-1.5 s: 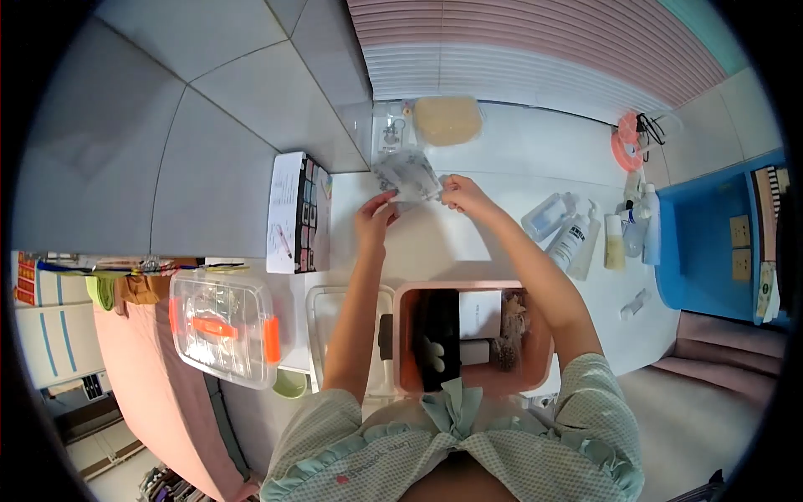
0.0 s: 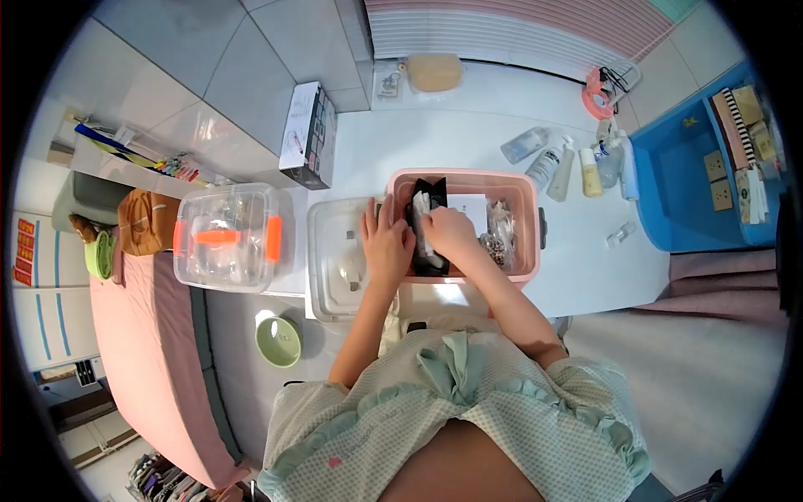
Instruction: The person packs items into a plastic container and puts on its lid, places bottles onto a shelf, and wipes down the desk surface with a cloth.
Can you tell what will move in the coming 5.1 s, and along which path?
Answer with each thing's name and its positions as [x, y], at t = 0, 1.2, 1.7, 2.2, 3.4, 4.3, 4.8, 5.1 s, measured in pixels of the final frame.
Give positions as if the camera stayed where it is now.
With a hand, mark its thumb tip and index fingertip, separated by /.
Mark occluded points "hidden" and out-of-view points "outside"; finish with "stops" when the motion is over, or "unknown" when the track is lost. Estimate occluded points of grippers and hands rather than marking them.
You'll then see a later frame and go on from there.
keychain in clear packet: [390, 84] [390, 84] [390, 84] hidden hidden [393, 97] [388, 114] [388, 114]
small translucent plastic case: hidden hidden hidden hidden hidden hidden [399, 108] [408, 145]
small translucent plastic case: hidden hidden hidden hidden hidden hidden [426, 99] [434, 131]
small red trinket: hidden hidden hidden hidden [405, 64] hidden hidden [445, 105]
left hand: [406, 229]/[403, 227] [407, 184]/[406, 160] [403, 117]/[396, 95] [404, 84]/[398, 67] [401, 74]/[390, 62] [402, 94]/[400, 84] [407, 107]/[399, 102] [405, 148]/[401, 144]
right hand: [422, 219]/[432, 230] [432, 167]/[430, 165] [401, 92]/[399, 83] [380, 71]/[388, 63] [396, 65]/[396, 63] [417, 102]/[412, 89] [428, 110]/[427, 88] [433, 141]/[430, 117]

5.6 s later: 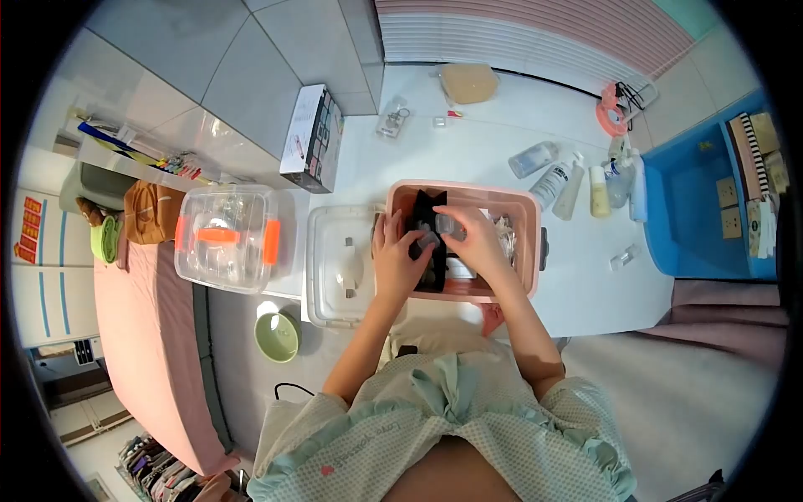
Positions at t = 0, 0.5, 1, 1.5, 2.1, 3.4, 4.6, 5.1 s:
keychain in clear packet: [393, 122] [393, 122] [393, 122] [393, 122] [393, 122] [393, 122] [397, 137] [395, 140]
small translucent plastic case: [399, 103] [399, 103] [399, 103] [399, 103] hidden [419, 208] [428, 228] hidden
small clear square case: [439, 122] [439, 122] [439, 122] [439, 122] [440, 113] [450, 186] hidden hidden
left hand: [428, 246]/[421, 234] [417, 246]/[417, 218] [418, 219]/[419, 200] [400, 138]/[398, 122] [408, 107]/[399, 89] [425, 201]/[416, 188] [395, 152]/[383, 135] [402, 145]/[378, 126]
right hand: [447, 236]/[439, 208] [448, 241]/[440, 216] [448, 207]/[444, 190] [440, 141]/[436, 129] [439, 130]/[430, 116] [447, 192]/[449, 177] [449, 133]/[450, 124] [451, 122]/[449, 117]

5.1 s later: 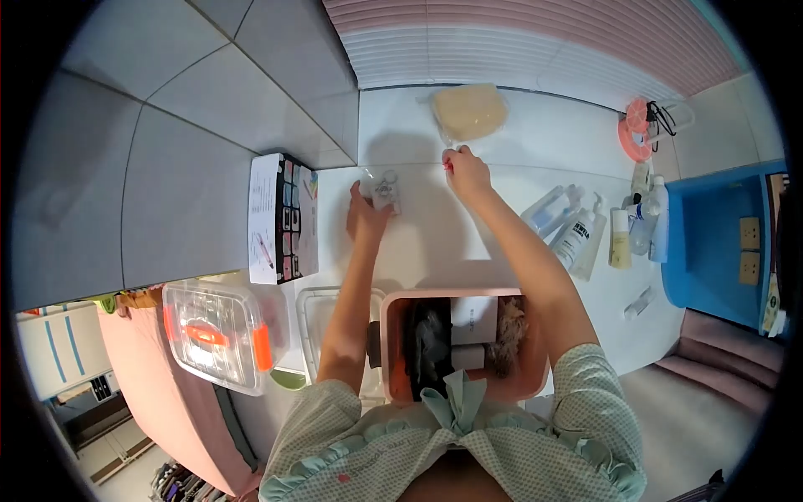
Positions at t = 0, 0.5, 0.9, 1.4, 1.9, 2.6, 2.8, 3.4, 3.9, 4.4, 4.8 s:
keychain in clear packet: [383, 190] [378, 200] [354, 275] [450, 330] [474, 331] [467, 338] stops
small red trinket: [448, 164] [435, 207] [443, 342] hidden hidden hidden hidden hidden hidden hidden hidden
beige wrapped package with patterned face: [469, 112] [469, 112] [469, 112] [469, 112] [469, 112] [469, 112] [469, 112] [466, 113] [494, 157] [520, 292] [506, 337]
left hand: [392, 209]/[360, 185] [381, 219]/[377, 214] [362, 319]/[356, 302] [441, 379]/[447, 368] [485, 378]/[478, 347] [459, 227]/[453, 202] [456, 179]/[443, 158] [448, 110]/[436, 108] [455, 132]/[454, 134] [494, 337]/[469, 274] [476, 387]/[460, 350]
right hand: [450, 170]/[447, 163] [434, 215]/[439, 211] [441, 342]/[449, 344] [474, 379]/[470, 356] [515, 368]/[516, 348] [524, 223]/[526, 198] [502, 180]/[509, 158] [479, 114]/[489, 105] [517, 189]/[531, 159] [562, 327]/[571, 285] [543, 368]/[551, 343]

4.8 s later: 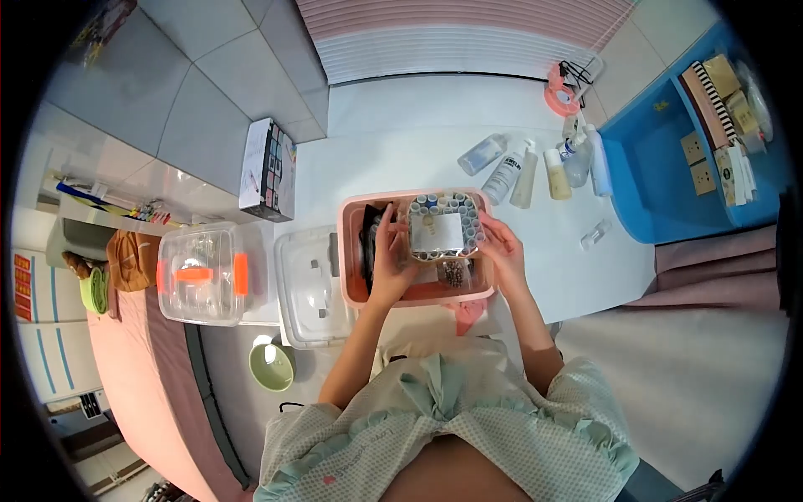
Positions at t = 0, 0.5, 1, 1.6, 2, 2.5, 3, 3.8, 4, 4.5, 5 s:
white lid with grey handle: [315, 286] [315, 286] [318, 285] [328, 283] [312, 306] [341, 346] [412, 267] [415, 240] stops
pink plastic storage box: [417, 247] [417, 247] [417, 247] [417, 247] [417, 247] [417, 247] [417, 247] [417, 247] [417, 247] [417, 247] [416, 266]
left hand: [419, 262]/[391, 207] [351, 293]/[332, 262] [288, 327]/[275, 317] [292, 323]/[284, 315] [276, 346]/[266, 326] [282, 367]/[268, 345] [348, 314]/[323, 292] [353, 261]/[333, 242] [355, 261]/[332, 243] [355, 259]/[339, 249] [353, 259]/[337, 248]
right hand: [480, 243]/[481, 218] [423, 276]/[414, 271] [329, 358]/[322, 350] [338, 349]/[333, 347] [342, 371]/[333, 368] [404, 384]/[405, 371] [511, 278]/[510, 250] [484, 259]/[495, 231] [482, 257]/[493, 232] stops

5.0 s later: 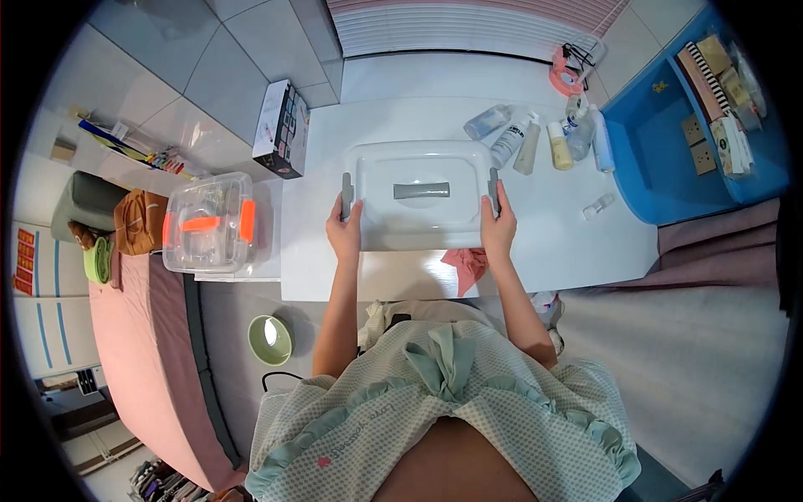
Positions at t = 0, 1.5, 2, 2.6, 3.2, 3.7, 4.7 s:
white lid with grey handle: [420, 193] [409, 52] [393, 45] stops
pink plastic storage box: [420, 215] [410, 77] [393, 75] stops
left hand: [359, 202]/[344, 194] [364, 62]/[346, 66] [348, 57]/[335, 62] [378, 125]/[363, 109] [463, 214]/[467, 191] [554, 252]/[560, 236] [588, 222]/[588, 210]
right hand: [485, 199]/[499, 183] [456, 68]/[466, 67] [438, 52]/[448, 53] [454, 120]/[469, 102] [509, 221]/[525, 206] [581, 254]/[581, 245] [594, 203]/[602, 212]

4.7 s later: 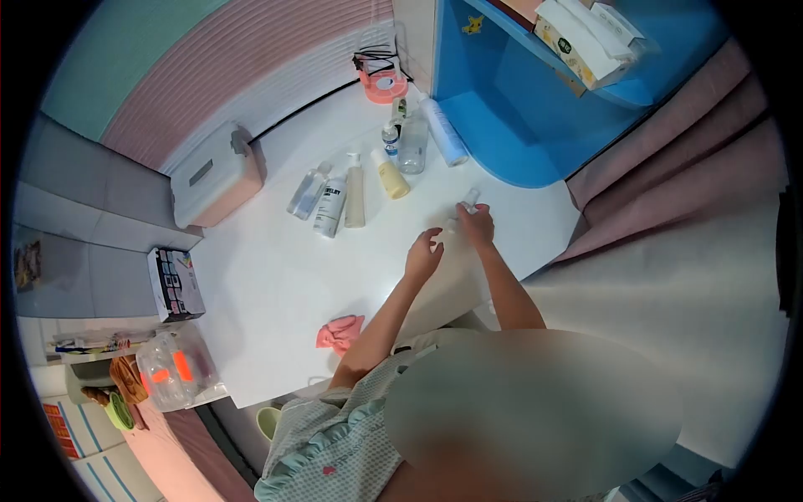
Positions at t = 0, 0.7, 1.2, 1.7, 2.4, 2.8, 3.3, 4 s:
small clear spray bottle: [464, 207] [491, 193] [531, 179] [548, 170] [564, 167] stops
left hand: [441, 245]/[439, 229] [489, 213]/[481, 198] [525, 196]/[519, 181] [543, 189]/[537, 176] [554, 177]/[553, 161] [554, 181]/[546, 162] [487, 177]/[478, 158] [446, 166]/[438, 150]
right hand: [458, 207]/[478, 207] [489, 197]/[494, 192] [531, 188]/[543, 161] [544, 181]/[557, 155] [558, 167]/[565, 160] [557, 168]/[563, 162] [505, 170]/[507, 159] [435, 143]/[455, 130]

